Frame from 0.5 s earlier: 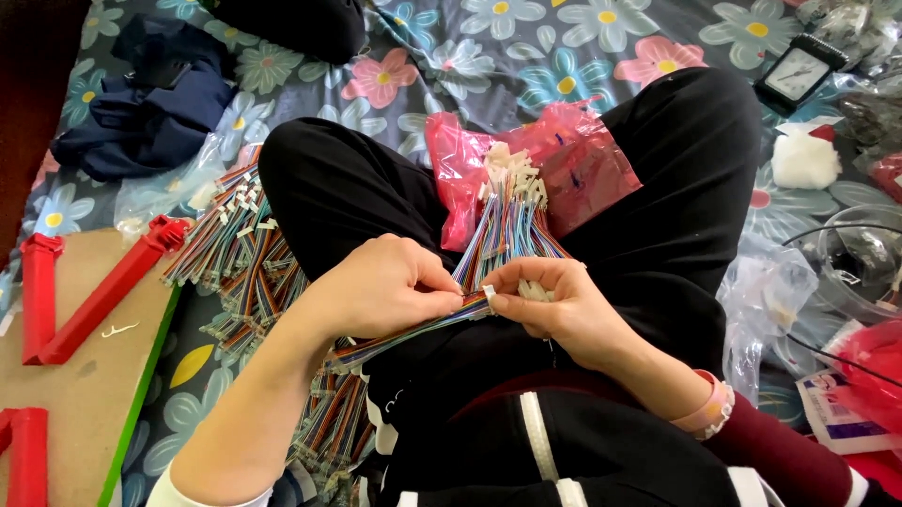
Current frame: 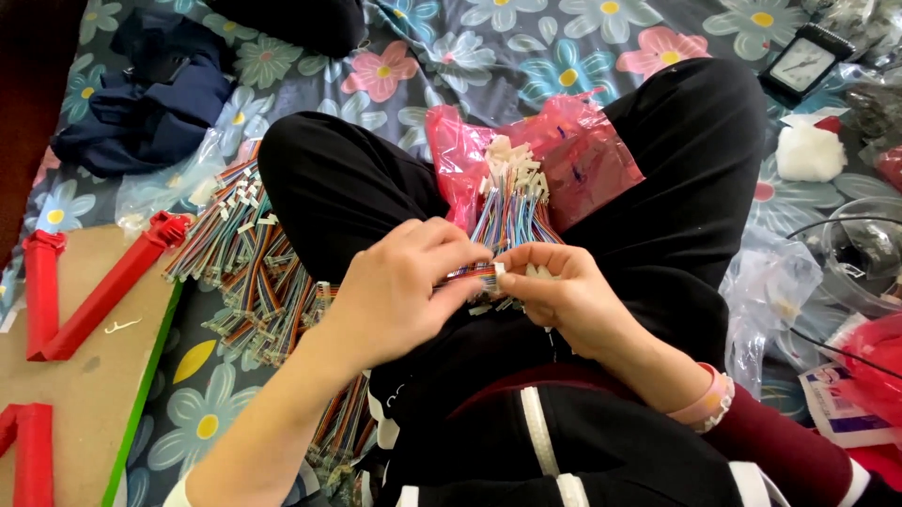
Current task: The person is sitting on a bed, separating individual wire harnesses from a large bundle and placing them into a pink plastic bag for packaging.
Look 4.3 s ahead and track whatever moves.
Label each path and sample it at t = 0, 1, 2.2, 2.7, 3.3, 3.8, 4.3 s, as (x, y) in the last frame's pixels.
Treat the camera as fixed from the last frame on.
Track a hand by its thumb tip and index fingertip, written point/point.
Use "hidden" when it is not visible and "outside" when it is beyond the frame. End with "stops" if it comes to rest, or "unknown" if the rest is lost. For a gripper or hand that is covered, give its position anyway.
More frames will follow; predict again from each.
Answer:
rainbow wire harness with white connector: (416, 284) (416, 275) (420, 290) (418, 289) (421, 282) (389, 240) hidden
handful of small white connectors: (537, 273) (538, 268) (534, 271) (530, 270) (544, 271) (556, 272) hidden
left hand: (474, 281)/(480, 263) (479, 270)/(484, 265) (472, 284)/(470, 293) (471, 283)/(471, 282) (474, 283)/(483, 281) (410, 232)/(416, 235) (443, 259)/(429, 252)
right hand: (498, 283)/(494, 275) (505, 271)/(500, 265) (497, 277)/(495, 272) (497, 275)/(494, 271) (503, 266)/(498, 262) (523, 240)/(513, 247) (556, 221)/(542, 226)

